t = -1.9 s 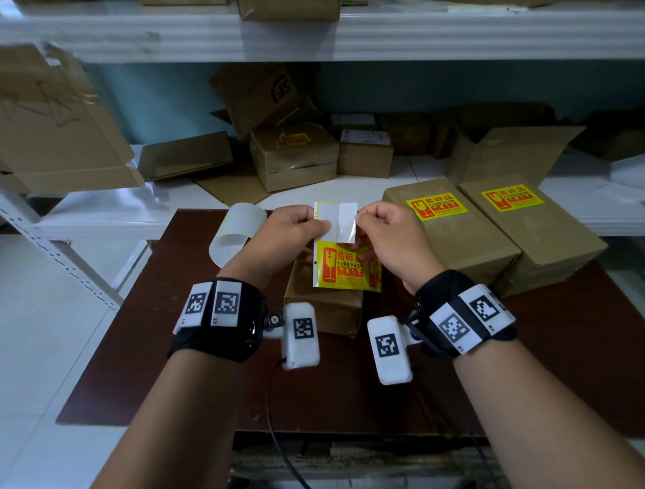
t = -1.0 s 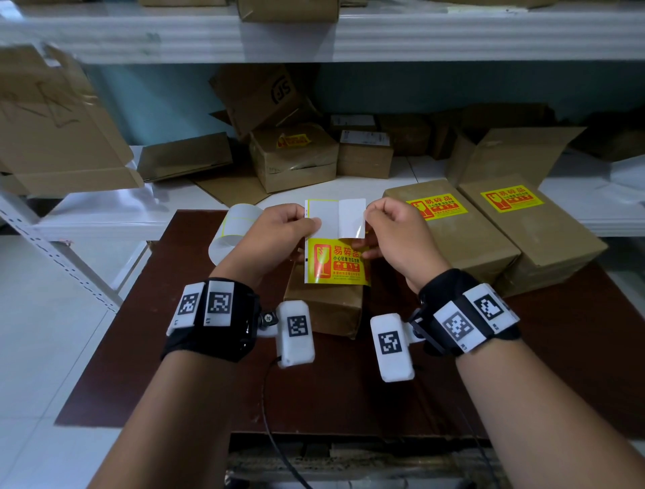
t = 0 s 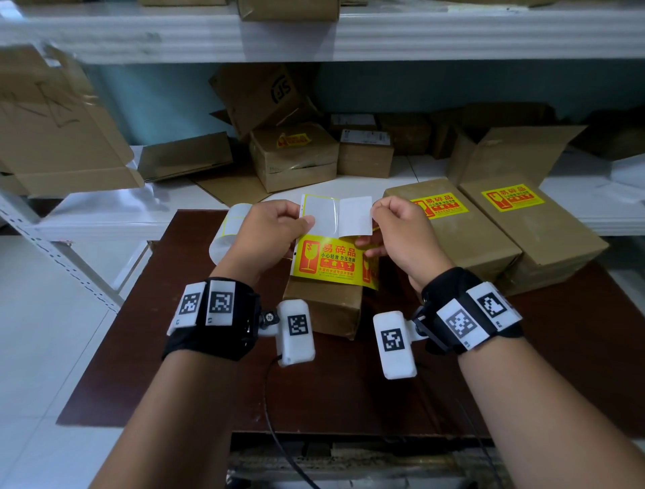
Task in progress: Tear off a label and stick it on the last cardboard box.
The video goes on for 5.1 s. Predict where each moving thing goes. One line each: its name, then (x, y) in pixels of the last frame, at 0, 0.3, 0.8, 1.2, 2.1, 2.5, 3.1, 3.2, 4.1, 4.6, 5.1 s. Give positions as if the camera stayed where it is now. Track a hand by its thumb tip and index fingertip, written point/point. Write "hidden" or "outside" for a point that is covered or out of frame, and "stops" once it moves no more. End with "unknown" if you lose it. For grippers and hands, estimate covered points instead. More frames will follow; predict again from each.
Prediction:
yellow fragile label: (356, 216) (356, 215) (359, 214) (361, 214) (367, 210) (370, 207) (382, 203) (395, 203) (359, 219) (356, 220) (342, 217)
sheet of yellow labels: (334, 243) (331, 241) (329, 239) (328, 239) (323, 234) (319, 230) (317, 223) (315, 223) (271, 242) (275, 244) (276, 249)
left hand: (312, 218)/(311, 225) (309, 217)/(310, 223) (306, 216)/(305, 223) (304, 215)/(301, 223) (294, 211)/(292, 219) (292, 205)/(290, 214) (279, 205)/(281, 210) (274, 201)/(277, 205) (259, 246)/(241, 253) (270, 231)/(268, 236) (329, 207)/(332, 216)
right hand: (375, 210)/(366, 218) (378, 210)/(369, 219) (382, 210)/(373, 217) (387, 209)/(377, 216) (398, 203)/(386, 209) (403, 204)/(391, 207) (415, 199)/(403, 204) (418, 199)/(411, 205) (383, 208)/(372, 214) (378, 209)/(368, 217) (357, 215)/(348, 222)

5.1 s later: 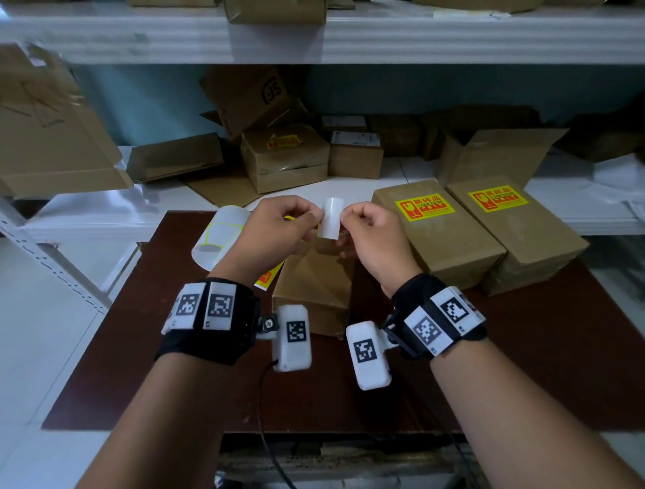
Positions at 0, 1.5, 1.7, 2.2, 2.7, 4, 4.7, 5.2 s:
yellow fragile label: (331, 218) (332, 220) (328, 215) (330, 228) (331, 228) (331, 257) (331, 263) (330, 265)
left hand: (318, 208)/(320, 216) (292, 215)/(297, 208) (297, 229)/(305, 226) (292, 215)/(299, 225) (303, 220)/(301, 225) (309, 249)/(297, 251) (310, 258)/(290, 257) (309, 261)/(284, 256)
right hand: (346, 215)/(337, 222) (351, 217)/(349, 226) (351, 214)/(352, 222) (350, 222)/(349, 228) (351, 223)/(356, 228) (349, 253)/(364, 242) (349, 263)/(365, 249) (349, 266)/(369, 252)

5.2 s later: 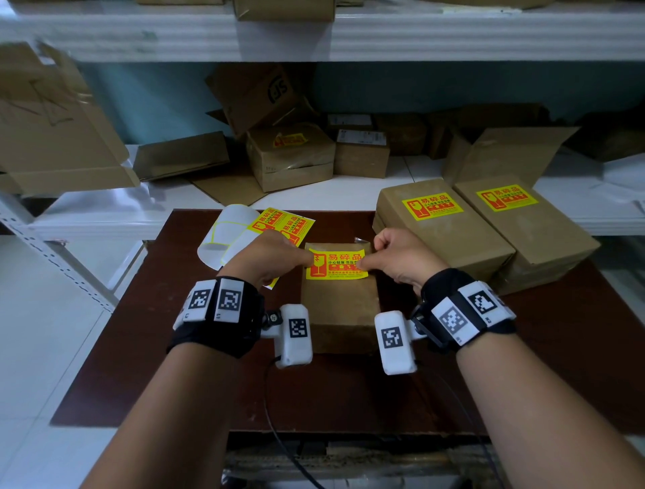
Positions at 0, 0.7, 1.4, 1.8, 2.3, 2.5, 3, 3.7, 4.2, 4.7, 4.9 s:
yellow fragile label: (337, 264) (336, 263) (334, 226) (330, 227) (351, 233) (349, 235) (346, 234) (331, 232) (347, 226) (349, 226) (343, 226)
small cardboard box: (341, 296) (339, 292) (337, 247) (332, 247) (350, 252) (349, 253) (347, 252) (334, 250) (344, 244) stops
left hand: (316, 260)/(290, 255) (309, 248)/(301, 259) (320, 230)/(319, 214) (316, 209)/(300, 209) (307, 208)/(318, 217) (321, 206)/(322, 214) (337, 235)/(322, 211) (312, 211)/(299, 215) (328, 233)/(325, 208) (311, 247)/(324, 204) (322, 238)/(326, 209)
right hand: (356, 265)/(376, 251) (354, 259)/(361, 263) (342, 230)/(361, 204) (361, 221)/(365, 201) (340, 209)/(363, 219) (363, 206)/(365, 228) (345, 213)/(365, 218) (330, 231)/(358, 203) (344, 220)/(359, 206) (324, 233)/(366, 207) (337, 230)/(360, 213)

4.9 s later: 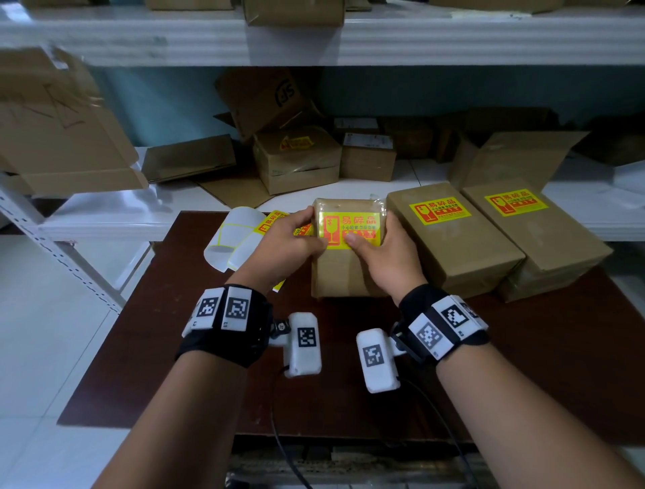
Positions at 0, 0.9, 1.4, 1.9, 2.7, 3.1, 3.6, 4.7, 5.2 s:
yellow fragile label: (350, 230) (352, 238) (342, 237) (340, 232) (332, 234) (352, 233) (360, 234) (340, 238) (344, 240)
small cardboard box: (349, 248) (350, 255) (344, 256) (343, 251) (333, 253) (350, 252) (355, 253) (342, 255) (345, 258)
left hand: (328, 241)/(333, 212) (322, 206)/(318, 214) (331, 218)/(311, 218) (319, 243)/(314, 215) (315, 212)/(305, 219) (308, 196)/(312, 232) (318, 198)/(320, 228) (341, 215)/(307, 217) (320, 204)/(312, 216)
right hand: (344, 233)/(367, 217) (345, 220)/(379, 218) (377, 216)/(371, 211) (359, 226)/(370, 204) (369, 231)/(366, 210) (331, 234)/(366, 216) (349, 212)/(371, 215) (372, 205)/(372, 204) (361, 217)/(371, 210)

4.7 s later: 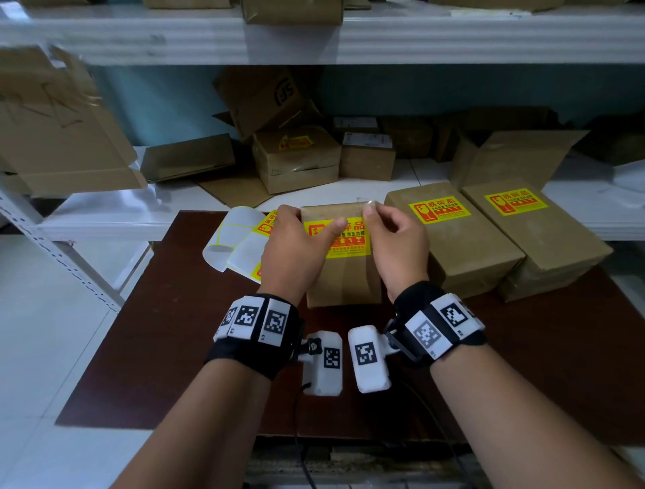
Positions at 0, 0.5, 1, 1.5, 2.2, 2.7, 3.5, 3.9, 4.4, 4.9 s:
yellow fragile label: (340, 238) (343, 239) (336, 231) (332, 232) (335, 238) (344, 236) (332, 230) (338, 230) (361, 226) (345, 231)
small cardboard box: (342, 255) (344, 257) (338, 250) (335, 251) (338, 257) (344, 256) (334, 251) (343, 259) (368, 255) (345, 259)
long labelled cardboard box: (455, 238) (455, 238) (455, 238) (455, 238) (455, 238) (455, 238) (455, 238) (455, 238) (447, 244) (434, 261)
long labelled cardboard box: (536, 235) (536, 235) (536, 235) (536, 235) (536, 235) (536, 235) (536, 235) (536, 235) (538, 235) (534, 268)
left hand: (340, 214)/(306, 217) (319, 203)/(311, 216) (310, 238)/(317, 212) (310, 239)/(312, 212) (303, 258)/(315, 220) (323, 209)/(317, 224) (332, 251)/(298, 207) (335, 242)/(320, 231) (360, 241)/(349, 242) (327, 257)/(325, 262)
right hand: (372, 205)/(371, 204) (360, 217)/(370, 210) (344, 242)/(373, 201) (360, 235)/(364, 207) (356, 232)/(363, 219) (330, 227)/(366, 220) (363, 229)/(372, 205) (395, 216)/(394, 200) (524, 238)/(530, 239) (499, 279)/(514, 282)

